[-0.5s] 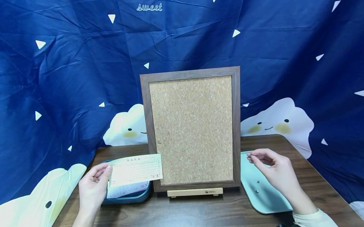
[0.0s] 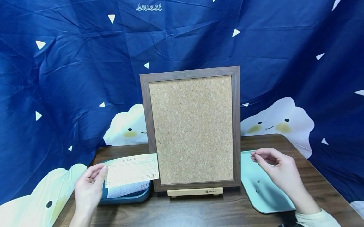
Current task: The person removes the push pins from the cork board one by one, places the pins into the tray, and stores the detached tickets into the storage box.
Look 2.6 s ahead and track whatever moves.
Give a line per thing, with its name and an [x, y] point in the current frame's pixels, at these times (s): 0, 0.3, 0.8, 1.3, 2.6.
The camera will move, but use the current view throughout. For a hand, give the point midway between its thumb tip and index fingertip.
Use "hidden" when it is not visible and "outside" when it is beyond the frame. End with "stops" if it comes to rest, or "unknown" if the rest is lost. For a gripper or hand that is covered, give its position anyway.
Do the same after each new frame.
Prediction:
cream paper ticket: [131, 170] [128, 171] [124, 171] [120, 170] [119, 173]
small push pin: [253, 154] [256, 154] [260, 153] [265, 153] [265, 159]
left hand: [111, 164] [107, 165] [103, 166] [99, 166] [100, 168]
right hand: [259, 155] [262, 155] [266, 155] [271, 155] [271, 160]

